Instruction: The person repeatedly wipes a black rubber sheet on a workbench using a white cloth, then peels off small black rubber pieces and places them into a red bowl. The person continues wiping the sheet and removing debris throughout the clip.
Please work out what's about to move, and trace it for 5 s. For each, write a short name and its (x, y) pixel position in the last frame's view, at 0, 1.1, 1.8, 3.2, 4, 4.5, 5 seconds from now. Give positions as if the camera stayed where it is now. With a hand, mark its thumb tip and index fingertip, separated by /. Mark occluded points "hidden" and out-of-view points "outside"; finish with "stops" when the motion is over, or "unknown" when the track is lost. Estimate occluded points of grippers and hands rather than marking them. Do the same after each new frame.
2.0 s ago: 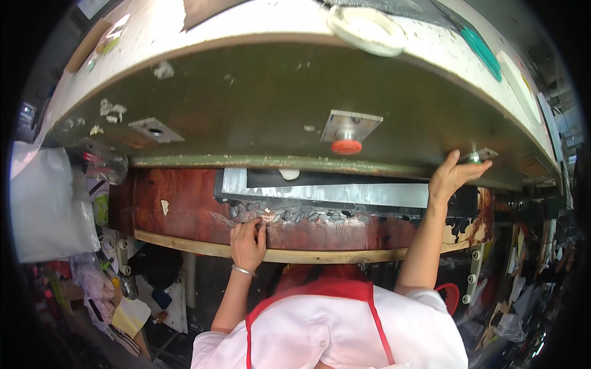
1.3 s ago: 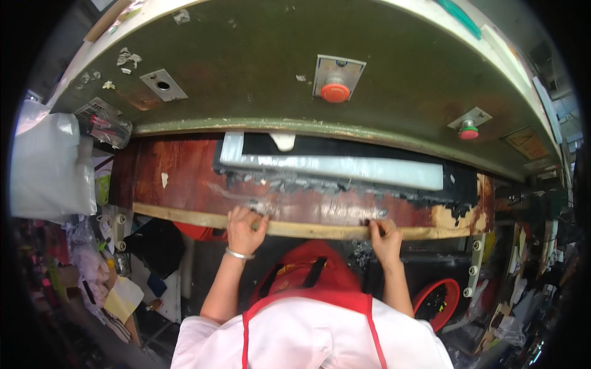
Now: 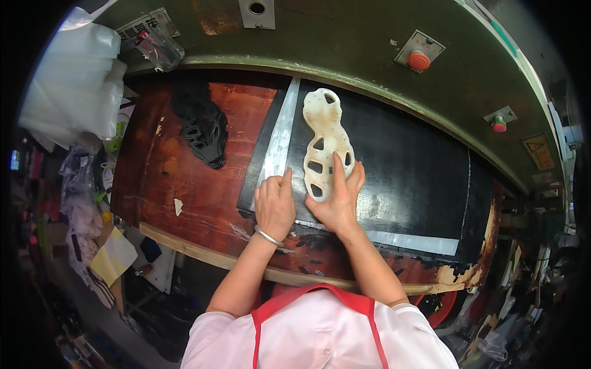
white sole-shaped cutting die: (327, 145) (375, 116) (375, 116) (412, 180) (394, 130) stops
black rubber sheet: (383, 166) (417, 100) (417, 100) (368, 173) (376, 132) stops
red-brown wooden sliding table: (309, 189) (346, 166) (354, 154) (337, 197) (359, 173) (402, 171) (415, 192)
left hand: (286, 193)/(288, 170) (285, 157)/(287, 140) (301, 152)/(299, 151) (296, 217)/(303, 193) (305, 169)/(307, 159) (295, 155)/(299, 149) (286, 199)/(279, 196)
right hand: (307, 195)/(334, 152) (476, 129)/(495, 139) (417, 174)/(425, 167) (393, 228)/(428, 202) (474, 113)/(504, 134) (414, 169)/(431, 163) (399, 188)/(408, 181)

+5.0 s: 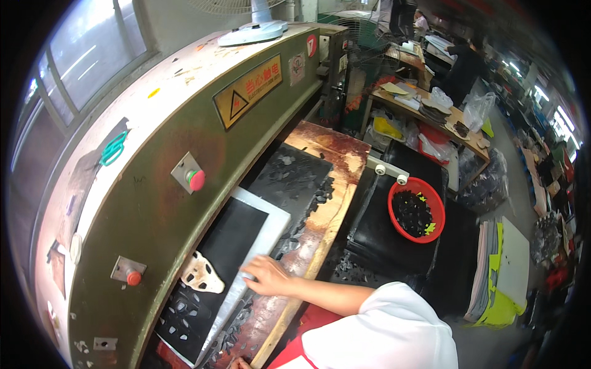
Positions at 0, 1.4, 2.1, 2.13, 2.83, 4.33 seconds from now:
white sole-shaped cutting die: (200, 273) (231, 249) (224, 246) (224, 246) (217, 243) (248, 244)
black rubber sheet: (211, 268) (239, 289) (224, 277) (224, 277) (224, 277) (247, 311)
red-brown wooden sliding table: (263, 254) (242, 309) (224, 287) (225, 287) (235, 297) (257, 289)
left hand: (240, 359)/(238, 359) (224, 352)/(211, 343) (202, 330)/(200, 328) (202, 330)/(200, 328) (246, 350)/(246, 351) (298, 367)/(286, 347)
right hand: (246, 282)/(243, 272) (253, 273)/(239, 236) (198, 194)/(215, 156) (202, 196)/(220, 159) (265, 265)/(261, 255) (281, 267)/(270, 239)

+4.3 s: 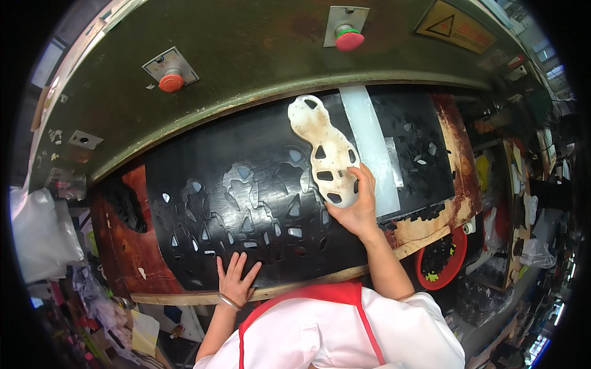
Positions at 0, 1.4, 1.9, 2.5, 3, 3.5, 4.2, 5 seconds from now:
white sole-shaped cutting die: (325, 152) hidden (324, 117) (331, 153) (441, 207) (428, 225) stops
black rubber sheet: (254, 198) (258, 142) (258, 142) (258, 142) (258, 142) (259, 189) (262, 199) (267, 218)
red-brown wooden sliding table: (291, 198) (336, 135) (351, 145) (309, 203) stops
black rubber cutout: hidden hidden hidden hidden (340, 201) (340, 210) (174, 67) hidden
black rubber cutout: hidden hidden hidden hidden hidden hidden (298, 204) (309, 226)
left hand: (250, 285)/(259, 264) (224, 189)/(220, 185) (228, 226)/(222, 221) (265, 226)/(256, 203) (297, 246)/(298, 227) (333, 204)/(333, 210) (132, 33)/(158, 35) (316, 284)/(327, 277)
right hand: (330, 198)/(349, 167) (304, 163)/(310, 156) (329, 164)/(338, 161) (326, 199)/(344, 163) (418, 238)/(440, 228) (374, 238)/(381, 234) (353, 213)/(354, 224) (349, 268)/(337, 268)

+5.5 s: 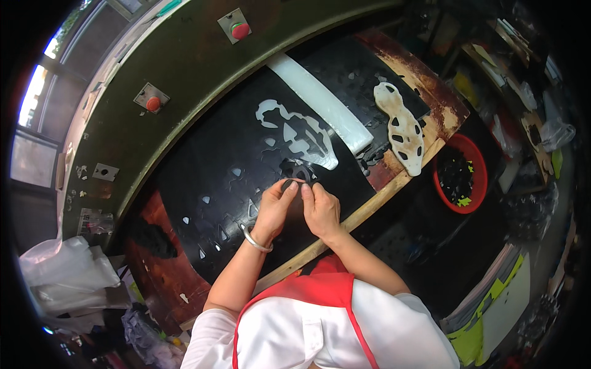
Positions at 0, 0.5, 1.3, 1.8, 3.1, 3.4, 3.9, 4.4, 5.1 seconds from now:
black rubber sheet: (254, 166) (257, 181) (237, 186) (245, 183) (233, 203) (226, 200) (248, 197) (238, 206) (218, 215)
black rubber cutout: (295, 172) (150, 106) hidden hidden hidden hidden hidden hidden hidden
black rubber cutout: hidden hidden (272, 219) (267, 207) hidden hidden hidden hidden hidden
black rubber cutout: hidden hidden hidden hidden (230, 234) (225, 232) (138, 215) hidden hidden
left hand: (295, 185)/(302, 184) (115, 97)/(125, 94) (268, 228)/(271, 219) (248, 207)/(258, 207) (230, 241)/(237, 235) (215, 237)/(226, 234) (110, 218)/(119, 210) (136, 245)/(136, 239) (163, 256)/(170, 250)
right hand: (300, 189)/(310, 199) (318, 194)/(322, 199) (297, 232)/(302, 233) (272, 222)/(278, 229) (274, 253)/(275, 250) (240, 264)/(254, 261) (269, 240)/(273, 247) (251, 271)/(256, 268) (248, 277)/(251, 270)

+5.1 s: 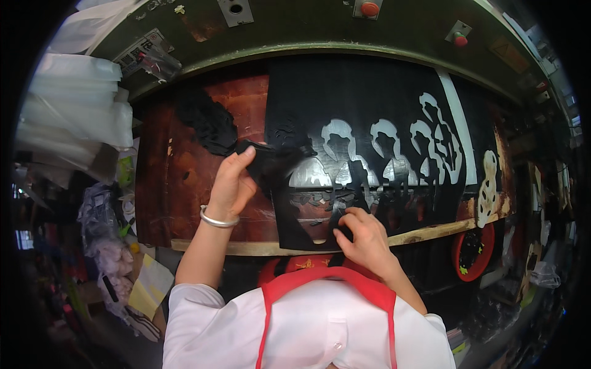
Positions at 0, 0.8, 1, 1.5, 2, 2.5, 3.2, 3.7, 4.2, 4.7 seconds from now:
black rubber sheet: (365, 152) (360, 151) (366, 144) (359, 139) (358, 143) (363, 144) (394, 137) (396, 141) (402, 145) (405, 151)
black rubber cutout: (275, 161) (213, 119) (152, 97) (80, 122) (104, 144) (194, 171) (204, 143) stops
left hand: (249, 148)/(263, 147) (164, 105)/(184, 101) (88, 78)/(113, 71) unknown
right hand: (335, 231)/(343, 225) (346, 197)/(348, 207) (346, 197)/(348, 208) (351, 195)/(355, 207) (377, 200)/(380, 197) (406, 196)/(407, 195) (449, 195)/(454, 196) (463, 207)/(479, 200) (469, 198)/(483, 188) (493, 210)/(485, 189)

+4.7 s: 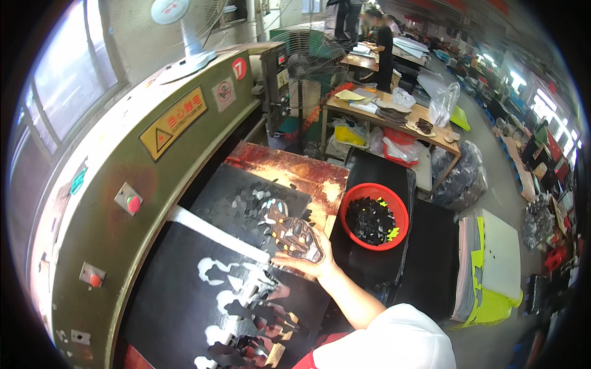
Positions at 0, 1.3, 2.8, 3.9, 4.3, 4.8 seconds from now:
white sole-shaped cutting die: (292, 233) (153, 329) (165, 324) (176, 302) (165, 296) (165, 296)
black rubber sheet: (217, 300) (175, 316) (186, 312) stops
red-brown wooden sliding table: (235, 263) (192, 337) (196, 343) (200, 335) (188, 322) (173, 311)
left hand: outside (168, 360)/(157, 356) outside outside outside (156, 352)/(158, 358)
right hand: (315, 228)/(289, 230) (165, 311)/(156, 281) (179, 338)/(156, 316) (185, 334)/(162, 312) (148, 216)/(161, 195) (166, 213)/(172, 182)

